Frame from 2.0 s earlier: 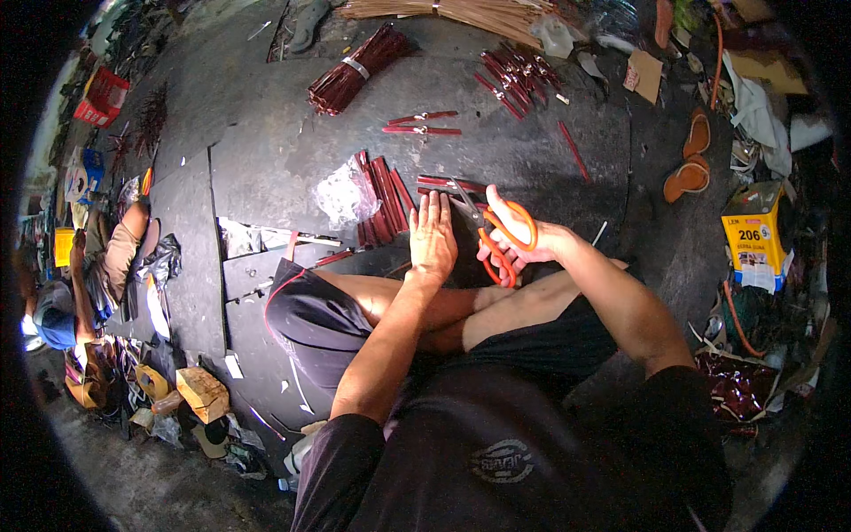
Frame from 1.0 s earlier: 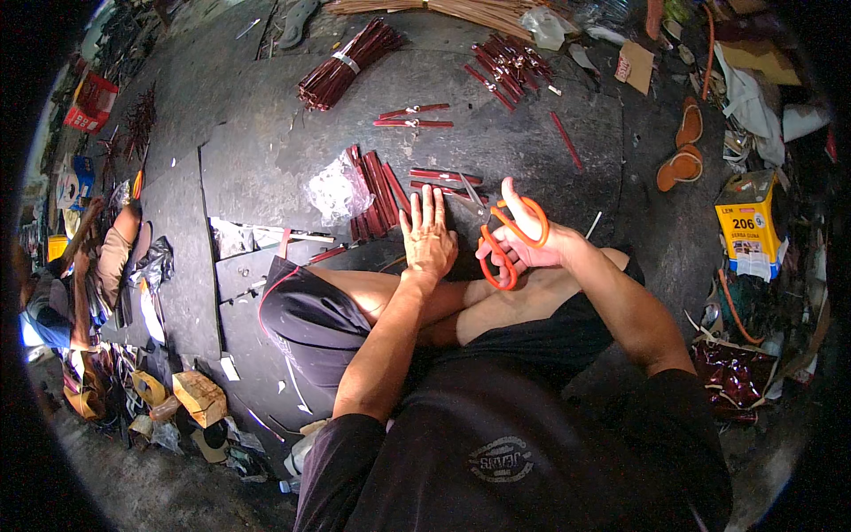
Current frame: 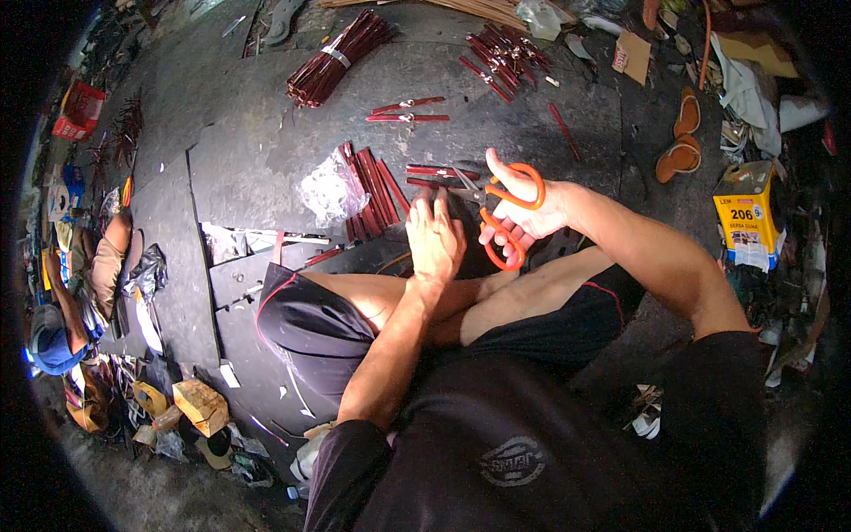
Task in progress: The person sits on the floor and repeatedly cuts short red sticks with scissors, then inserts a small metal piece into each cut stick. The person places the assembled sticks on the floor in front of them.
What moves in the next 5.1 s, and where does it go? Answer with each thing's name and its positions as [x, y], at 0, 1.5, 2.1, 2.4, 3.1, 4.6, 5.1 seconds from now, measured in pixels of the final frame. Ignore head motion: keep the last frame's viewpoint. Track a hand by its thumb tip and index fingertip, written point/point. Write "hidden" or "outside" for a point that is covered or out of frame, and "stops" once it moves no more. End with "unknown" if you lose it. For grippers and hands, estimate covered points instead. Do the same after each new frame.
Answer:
orange-handled scissors: [497, 210] [543, 222] [555, 161] stops
short dark red strip: [441, 185] [254, 178] [302, 176] [301, 178] [307, 177] [416, 213] [426, 245]
small metal buckle: hidden hidden hidden hidden hidden [428, 209] [448, 228]
left hand: [454, 223]/[442, 192] [238, 178]/[240, 185] [287, 175]/[283, 166] [287, 177]/[285, 167] [291, 178]/[290, 168] [408, 203]/[424, 204] [419, 217]/[437, 215]
right hand: [498, 149]/[491, 244] [519, 231]/[544, 202] [355, 203]/[351, 202] [347, 190]/[344, 183] [332, 176]/[332, 169] [438, 232]/[430, 189] [463, 241]/[459, 208]

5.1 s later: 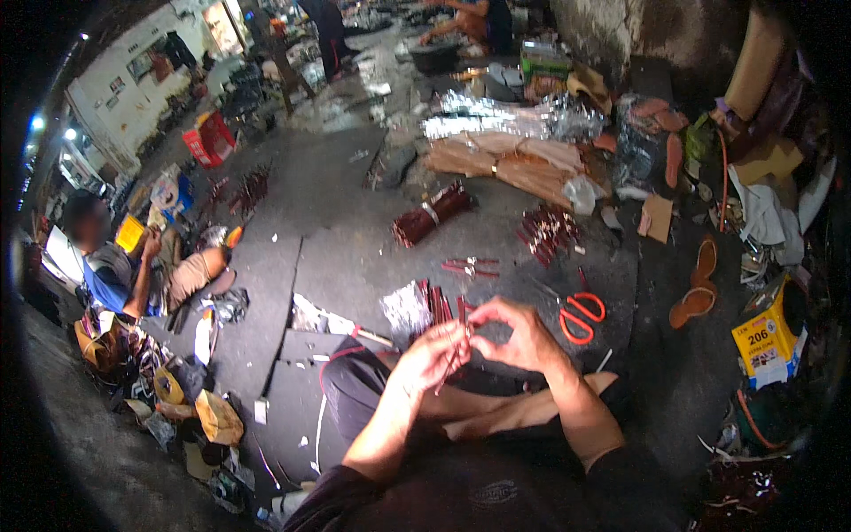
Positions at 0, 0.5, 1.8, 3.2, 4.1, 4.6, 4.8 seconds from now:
short dark red strip: [456, 346] [462, 337] [454, 303] [466, 306] [467, 301] stops
small metal buckle: [469, 331] [477, 320] [473, 314] [471, 315] [471, 306] stops
left hand: [456, 327]/[468, 328] [464, 319]/[474, 321] [439, 303]/[453, 296] [470, 321]/[466, 299] stops
right hand: [477, 341]/[478, 320] [489, 330]/[486, 309] [485, 321]/[485, 314] [479, 319]/[476, 309] [481, 315]/[486, 301] stops

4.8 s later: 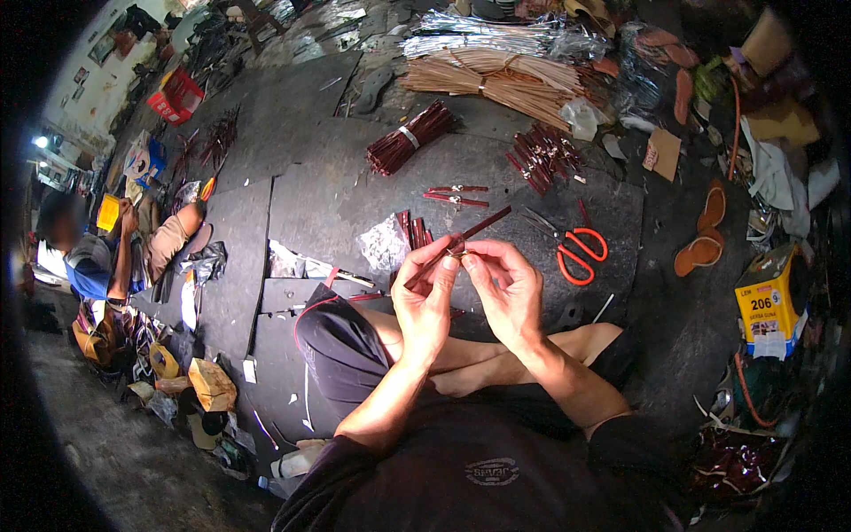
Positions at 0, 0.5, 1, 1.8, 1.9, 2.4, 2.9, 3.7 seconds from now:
short dark red strip: [459, 242] [458, 244] [463, 244] [460, 247] [459, 250] [459, 267] [455, 259] [458, 258]
small metal buckle: [456, 247] [457, 250] [459, 250] [459, 251] [458, 254] [460, 268] stops
left hand: [452, 262]/[446, 240] [455, 265]/[446, 243] [458, 269]/[446, 246] [461, 267]/[452, 241] [459, 269]/[454, 246] [454, 278]/[458, 257] stops
right hand: [468, 260]/[471, 247] [473, 255]/[469, 247] [472, 267]/[476, 252] [472, 259]/[469, 250] [470, 262]/[468, 252] [466, 281]/[478, 260] [471, 269]/[487, 242] [470, 269]/[464, 259]

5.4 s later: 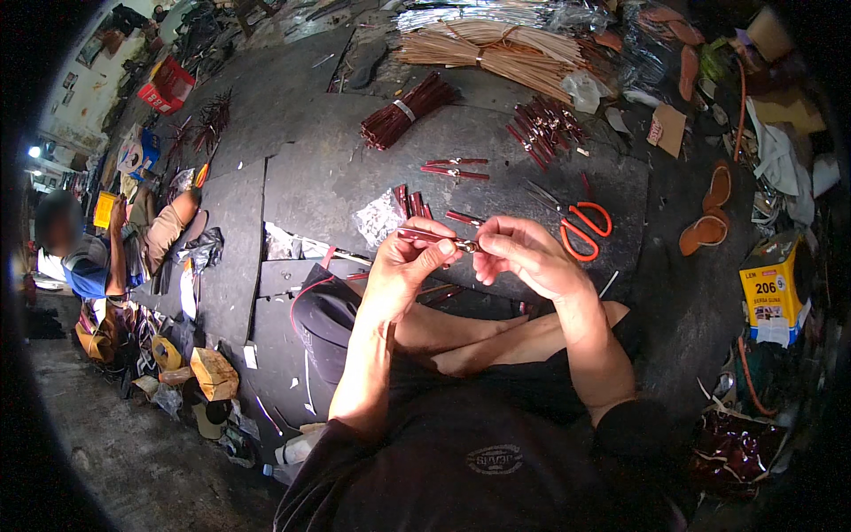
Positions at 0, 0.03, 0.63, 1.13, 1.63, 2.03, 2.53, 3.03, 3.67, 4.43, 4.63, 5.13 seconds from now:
short dark red strip: [457, 243] [457, 242] [454, 233] [453, 228] [459, 233] [453, 216] [426, 203] [428, 215] [465, 242] [461, 240] [458, 239] [466, 246]
small metal buckle: [468, 246] [466, 244] [466, 238] [461, 228] [466, 233] [453, 214] [425, 202] [425, 212] hidden hidden hidden hidden
left hand: [448, 245]/[448, 235] [448, 246]/[448, 236] [453, 239]/[448, 227] [438, 222]/[442, 221] [454, 231]/[449, 225] [409, 216]/[416, 209] [392, 211]/[400, 196] [408, 211]/[396, 190] [453, 242]/[458, 240] [454, 242]/[456, 242] [453, 242]/[453, 238] [464, 253]/[464, 248]
right hand: [490, 238]/[479, 247] [490, 239]/[479, 248] [478, 243]/[480, 245] [486, 213]/[473, 229] [473, 236]/[475, 234] [505, 210]/[492, 210] [486, 236]/[472, 219] [483, 246]/[473, 222] [482, 250]/[481, 245] [470, 245]/[472, 248] [469, 244]/[467, 248] [471, 260]/[473, 253]

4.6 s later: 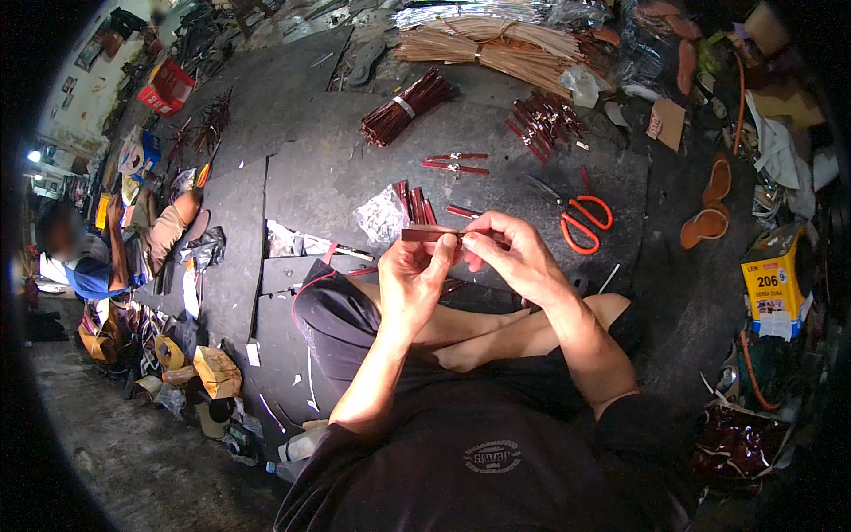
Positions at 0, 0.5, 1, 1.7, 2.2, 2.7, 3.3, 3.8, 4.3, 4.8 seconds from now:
short dark red strip: [457, 237] [466, 244] [458, 241] [449, 234] [448, 238] [445, 217] [438, 219] [447, 232] stops
small metal buckle: hidden hidden hidden hidden [452, 238] [447, 214] [441, 218] [446, 223] [451, 228] [456, 234]
left hand: [453, 240]/[453, 236] [463, 251]/[464, 245] [452, 239]/[456, 248] [446, 243]/[445, 236] [439, 237]/[433, 218] [381, 227]/[393, 218] [426, 222]/[438, 213] [448, 228]/[453, 224] [446, 225]/[450, 220] [445, 225]/[435, 206]
right hand: [468, 241]/[467, 245] [471, 257]/[473, 251] [472, 251]/[469, 252] [461, 246]/[457, 242] [465, 241]/[464, 239] [506, 208]/[495, 208] [468, 240]/[464, 220] [468, 241]/[469, 232] [474, 229]/[466, 226] [474, 233]/[469, 230]

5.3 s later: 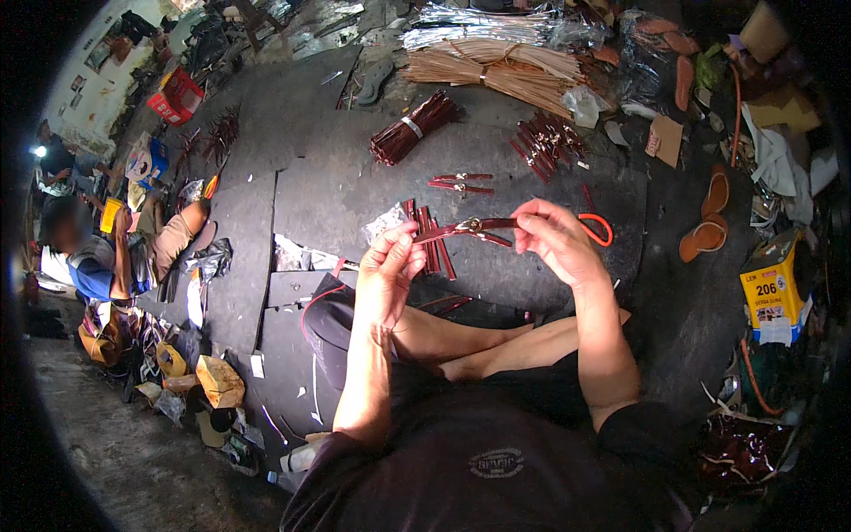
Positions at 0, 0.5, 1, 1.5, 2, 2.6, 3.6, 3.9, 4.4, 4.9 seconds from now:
short dark red strip: [467, 226] [459, 203] [452, 200] [434, 227] [440, 218] [456, 190] stops
small metal buckle: [469, 225] [460, 201] [453, 199] [435, 226] [437, 219] [455, 189] stops
short dark red strip: [443, 250] [443, 250] [443, 250] [443, 250] [443, 250] [443, 250] [443, 250] [445, 246] [462, 239] [469, 242]
left hand: [401, 238]/[411, 227] [434, 234]/[442, 225] [416, 232]/[425, 221] [407, 224]/[402, 213] [360, 222]/[351, 201] [392, 250]/[389, 237] [410, 244]/[404, 246] [421, 252]/[415, 252] [458, 229]/[460, 229] [442, 232]/[444, 230]
right hand: [527, 218]/[516, 217] [482, 235]/[469, 232] [487, 230]/[474, 228] [486, 231]/[483, 230] [483, 219]/[482, 218] [492, 190]/[499, 190] [453, 278]/[466, 264] [462, 273]/[469, 265] [496, 256]/[497, 246] [503, 253]/[504, 248]

